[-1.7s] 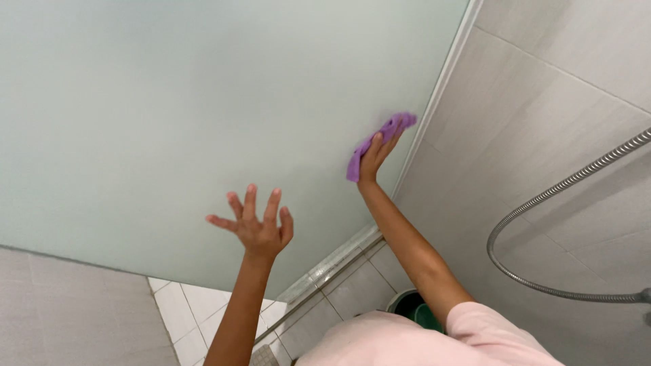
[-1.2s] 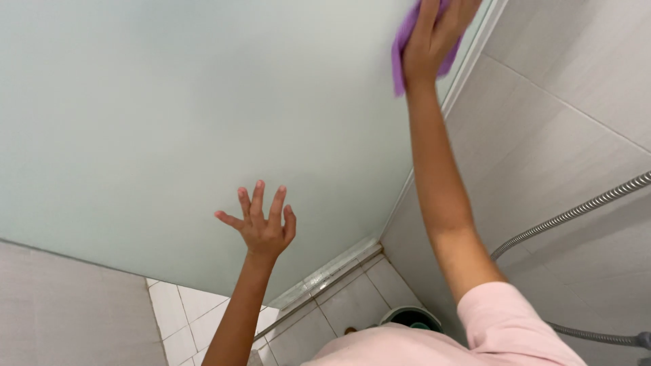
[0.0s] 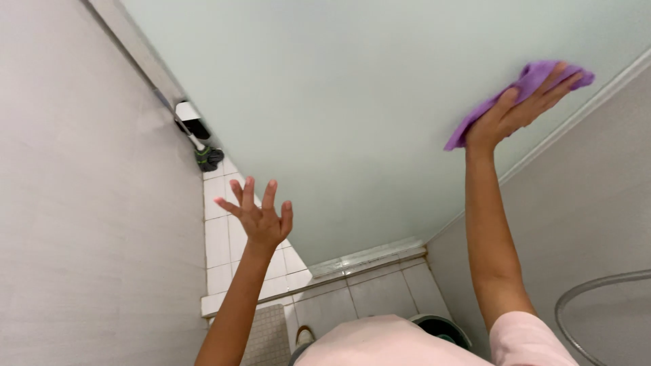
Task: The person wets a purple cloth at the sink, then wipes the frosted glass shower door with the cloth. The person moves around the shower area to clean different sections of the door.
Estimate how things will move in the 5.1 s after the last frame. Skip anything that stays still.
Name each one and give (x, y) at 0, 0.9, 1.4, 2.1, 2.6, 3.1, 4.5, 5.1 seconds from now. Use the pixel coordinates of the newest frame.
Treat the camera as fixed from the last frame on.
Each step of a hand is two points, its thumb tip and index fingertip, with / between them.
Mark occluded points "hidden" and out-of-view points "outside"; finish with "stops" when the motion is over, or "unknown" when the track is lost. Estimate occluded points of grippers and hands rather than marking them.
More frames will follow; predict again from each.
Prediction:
purple cloth: (519, 97) (390, 149) (325, 175) (350, 174) (311, 201) (518, 104) (586, 64) (422, 97)
left hand: (288, 204)/(275, 179) (236, 200)/(265, 169) (271, 216)/(255, 173) (312, 215)/(315, 179) (303, 224)/(310, 191) (302, 224)/(310, 190) (306, 201)/(312, 179) (303, 202)/(308, 178)

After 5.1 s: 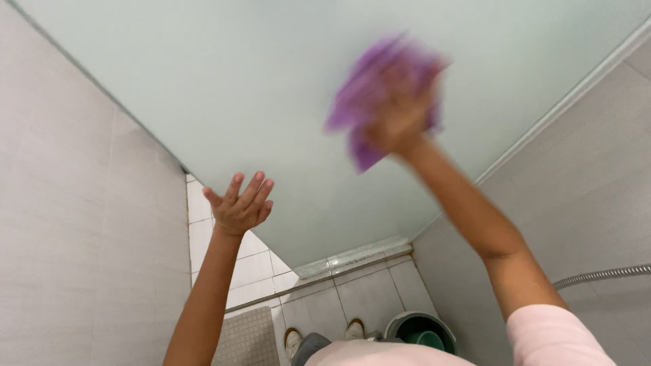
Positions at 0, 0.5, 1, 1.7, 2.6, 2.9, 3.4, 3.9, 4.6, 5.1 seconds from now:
purple cloth: (384, 97) (298, 131) (440, 20) (330, 162) (458, 7) outside (409, 78) (243, 141) (477, 119) (485, 138)
left hand: (271, 205)/(275, 181) (273, 210)/(276, 193) (251, 218)/(249, 198) (271, 204)/(270, 180) (286, 148)/(270, 116) (260, 155)/(232, 126) (246, 198)/(204, 140) (301, 216)/(277, 166) (307, 218)/(302, 184) (339, 201)/(345, 185)
right hand: (367, 114)/(383, 87) (277, 156)/(272, 135) (430, 20)/outside (313, 181)/(308, 166) (448, 6)/outside outside (378, 94)/(386, 76) (296, 101)/(251, 95) (477, 104)/(504, 107) (455, 150)/(477, 125)

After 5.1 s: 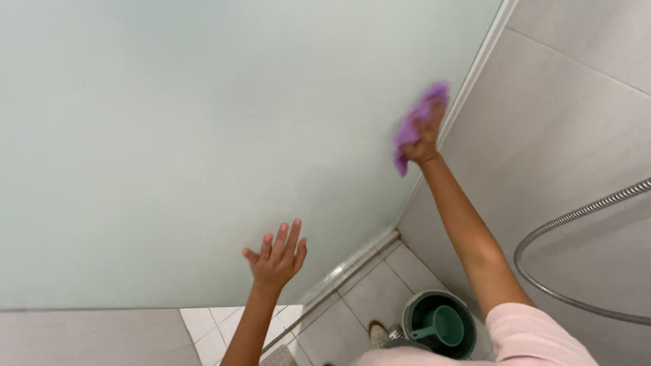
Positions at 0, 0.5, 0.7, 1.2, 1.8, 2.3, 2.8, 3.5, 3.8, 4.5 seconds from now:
purple cloth: (419, 124) (369, 158) (320, 228) (345, 122) (237, 228) (262, 278) (275, 250) (310, 227) (338, 204) (422, 140)
left hand: (303, 239)/(302, 223) (303, 250)/(305, 230) (300, 253)/(302, 234) (233, 290)/(237, 271) (206, 325)/(199, 306) (223, 320)/(207, 304) (250, 295)/(235, 279) (292, 257)/(278, 235) (289, 247)/(275, 229) (291, 249)/(273, 231)
right hand: (397, 144)/(407, 114) (359, 158)/(383, 138) (312, 244)/(306, 244) (332, 140)/(354, 109) (224, 259)/(221, 253) (255, 291)/(253, 293) (266, 260)/(257, 252) (301, 238)/(295, 229) (331, 214)/(327, 205) (434, 131)/(440, 118)

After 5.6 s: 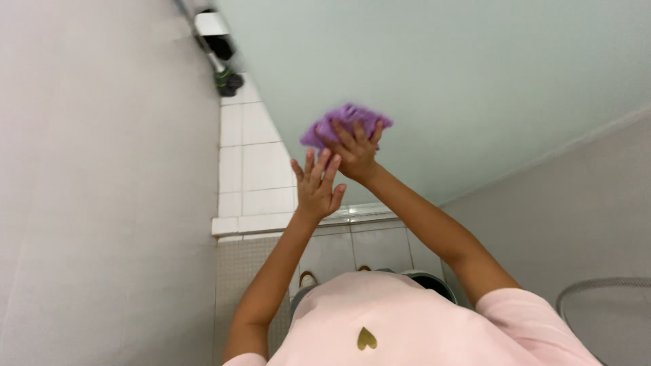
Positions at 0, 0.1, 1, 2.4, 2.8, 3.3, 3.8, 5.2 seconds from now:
purple cloth: (346, 126) (327, 147) (259, 186) (305, 134) (291, 60) (314, 139) (327, 137) (292, 169)
left hand: (345, 185)/(339, 155) (335, 188)/(324, 159) (226, 174)/(237, 183) (289, 127)/(307, 121) (263, 55)/(298, 46) (294, 120)/(312, 112) (266, 69)/(280, 78) (350, 147)/(360, 141)
right hand: (323, 146)/(320, 131) (309, 165)/(300, 153) (282, 176)/(274, 166) (295, 140)/(316, 135) (268, 64)/(308, 56) (321, 136)/(327, 158) (328, 132)/(324, 162) (283, 166)/(256, 181)

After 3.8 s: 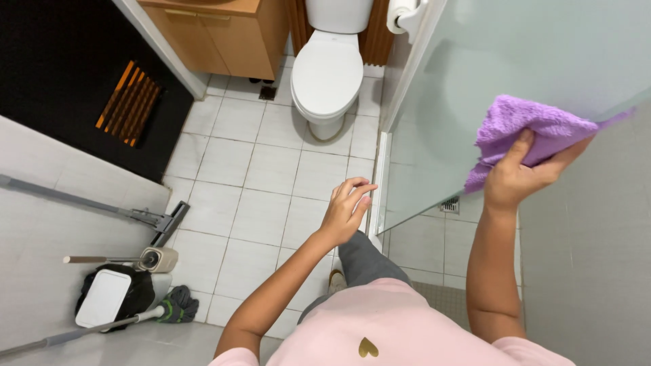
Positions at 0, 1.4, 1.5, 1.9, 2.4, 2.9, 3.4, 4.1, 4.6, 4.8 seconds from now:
purple cloth: (534, 134) (511, 191) (513, 182) (550, 109) (555, 143) outside outside outside outside (527, 15)
left hand: (366, 199)/(377, 188) (475, 140)/(496, 122) (478, 131)/(500, 111) (480, 68)/(505, 43) (454, 4)/outside (459, 12)/outside outside outside outside (508, 51)/(528, 27)
right hand: (531, 132)/(589, 134) (513, 197)/(547, 220) (514, 188)/(554, 216) (542, 95)/(571, 122) (556, 137)/(589, 160) outside outside outside outside (589, 39)/(637, 9)

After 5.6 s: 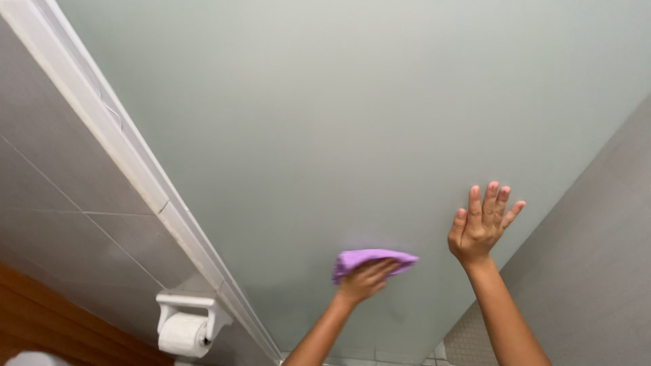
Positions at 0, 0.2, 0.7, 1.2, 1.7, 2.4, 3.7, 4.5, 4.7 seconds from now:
purple cloth: (370, 264) (282, 245) (394, 245) (274, 213) (298, 252) (275, 228) (406, 154) (482, 164) (507, 203)
left hand: (385, 276)/(395, 262) (311, 254)/(301, 232) (414, 261)/(421, 245) (317, 214)/(282, 194) (316, 262)/(318, 248) (297, 244)/(304, 229) (460, 152)/(452, 126) (558, 150)/(548, 138) (517, 210)/(555, 203)
right hand: (461, 208)/(475, 184) (460, 210)/(473, 186) (451, 229)/(459, 195) (445, 225)/(457, 193) (466, 217)/(475, 188) (469, 220)/(483, 195) (536, 249)/(558, 222) (547, 275)/(561, 250) (541, 281)/(558, 258)

